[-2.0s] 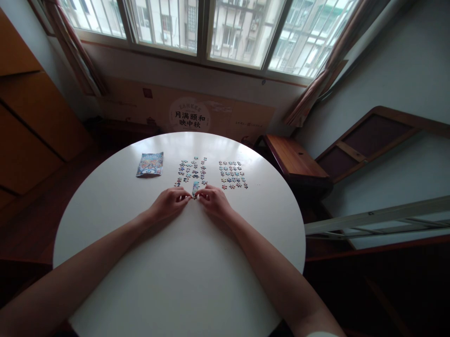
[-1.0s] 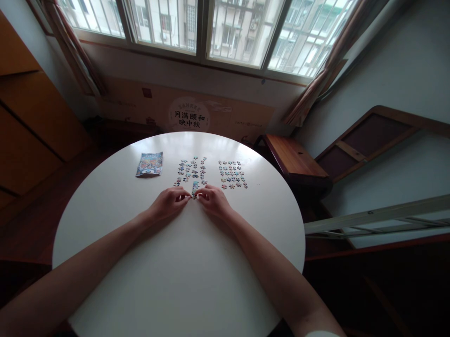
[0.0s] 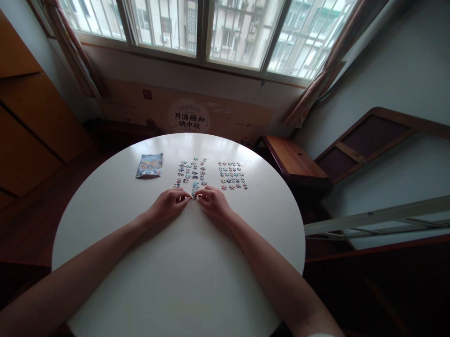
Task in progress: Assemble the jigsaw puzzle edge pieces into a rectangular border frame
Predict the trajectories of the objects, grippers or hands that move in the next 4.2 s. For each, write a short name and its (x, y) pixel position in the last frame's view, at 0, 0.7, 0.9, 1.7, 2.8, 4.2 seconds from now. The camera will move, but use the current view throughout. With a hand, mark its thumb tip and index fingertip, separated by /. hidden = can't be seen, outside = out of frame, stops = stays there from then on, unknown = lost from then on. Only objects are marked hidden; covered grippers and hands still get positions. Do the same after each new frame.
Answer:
small colorful jigsaw piece: (179, 182) (179, 182) (178, 180) (166, 184) (165, 186) (190, 198)
left hand: (188, 199)/(191, 200) (179, 184)/(178, 175) (179, 184)/(180, 178) (164, 187)/(165, 182) (168, 187)/(161, 185) (191, 199)/(187, 198)

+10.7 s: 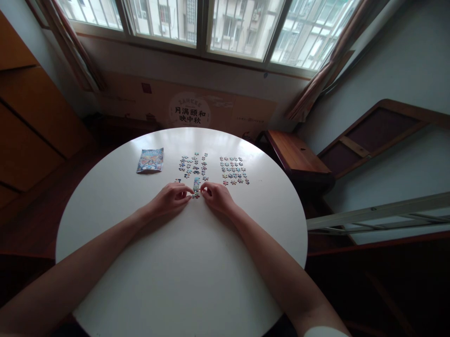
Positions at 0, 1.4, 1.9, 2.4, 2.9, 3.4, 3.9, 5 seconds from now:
left hand: (190, 197)/(194, 196) (191, 196)/(194, 197) (190, 195)/(194, 195) (191, 199)/(179, 205) stops
right hand: (204, 192)/(200, 192) (205, 192)/(200, 192) (205, 192)/(201, 192) (205, 191)/(200, 191) (211, 186)/(208, 179) (209, 187)/(205, 184) stops

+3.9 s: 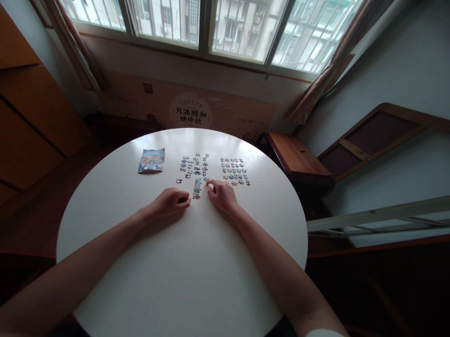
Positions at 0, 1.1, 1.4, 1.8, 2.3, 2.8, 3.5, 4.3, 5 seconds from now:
left hand: (188, 201)/(177, 206) (190, 200)/(178, 206) (191, 200)/(178, 205) (190, 200)/(178, 205) (190, 200)/(179, 206) (191, 200)/(178, 205) (191, 200)/(178, 206) (191, 200)/(181, 205) (190, 199)/(195, 198)

